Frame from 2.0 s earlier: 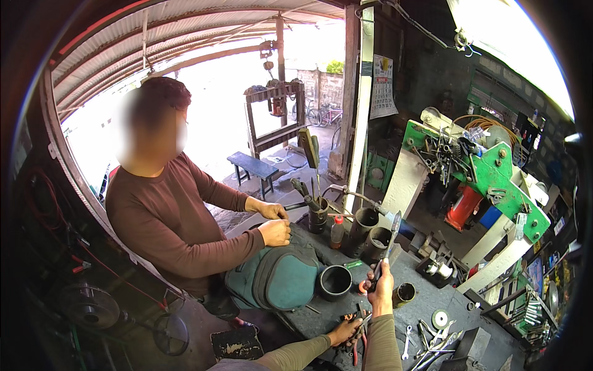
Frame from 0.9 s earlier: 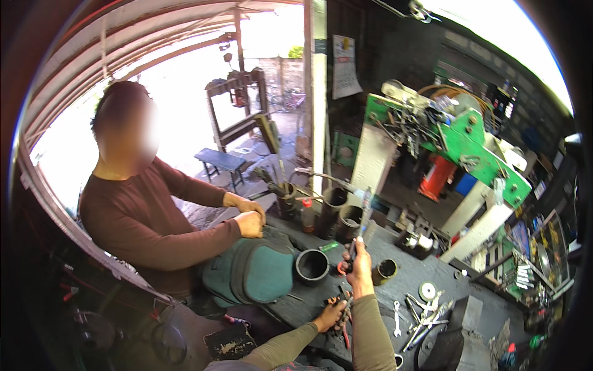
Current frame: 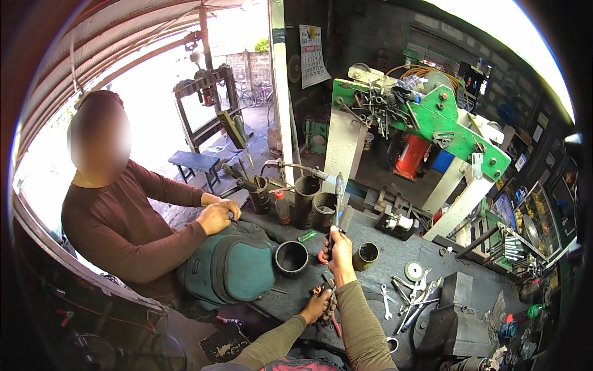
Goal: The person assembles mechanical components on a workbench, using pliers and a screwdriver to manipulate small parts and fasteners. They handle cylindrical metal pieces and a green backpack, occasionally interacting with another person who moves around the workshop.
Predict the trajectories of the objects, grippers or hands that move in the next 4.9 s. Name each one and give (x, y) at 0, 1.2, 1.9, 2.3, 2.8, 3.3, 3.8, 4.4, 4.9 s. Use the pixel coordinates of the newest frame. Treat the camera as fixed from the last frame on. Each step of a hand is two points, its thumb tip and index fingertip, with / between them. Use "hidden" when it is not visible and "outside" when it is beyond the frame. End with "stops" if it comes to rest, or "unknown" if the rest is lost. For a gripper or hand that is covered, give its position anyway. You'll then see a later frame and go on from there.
soldering iron with black handle: (337, 214) (359, 228) (358, 227) (348, 223) (351, 225) (350, 222) (364, 232) (388, 254) (390, 254)
right hand: (335, 227)/(330, 236) (356, 243)/(362, 249) (356, 241)/(363, 247) (345, 233)/(344, 244) (350, 236)/(348, 247) (350, 232)/(345, 243) (366, 242)/(367, 255) (387, 262)/(398, 255) (389, 261)/(402, 253)

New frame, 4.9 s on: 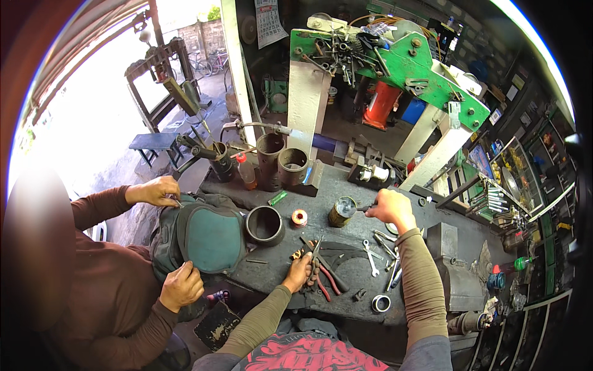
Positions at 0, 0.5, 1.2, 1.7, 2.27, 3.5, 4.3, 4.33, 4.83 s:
soldering iron with black handle: (368, 208) (365, 200) (307, 172) (308, 169) (300, 171) stops
right hand: (367, 215)/(380, 206) (370, 213)/(376, 213) (306, 182)/(305, 193) (304, 184)/(304, 194) (291, 184)/(292, 193) (293, 184)/(288, 195) (300, 180)/(293, 191) stops

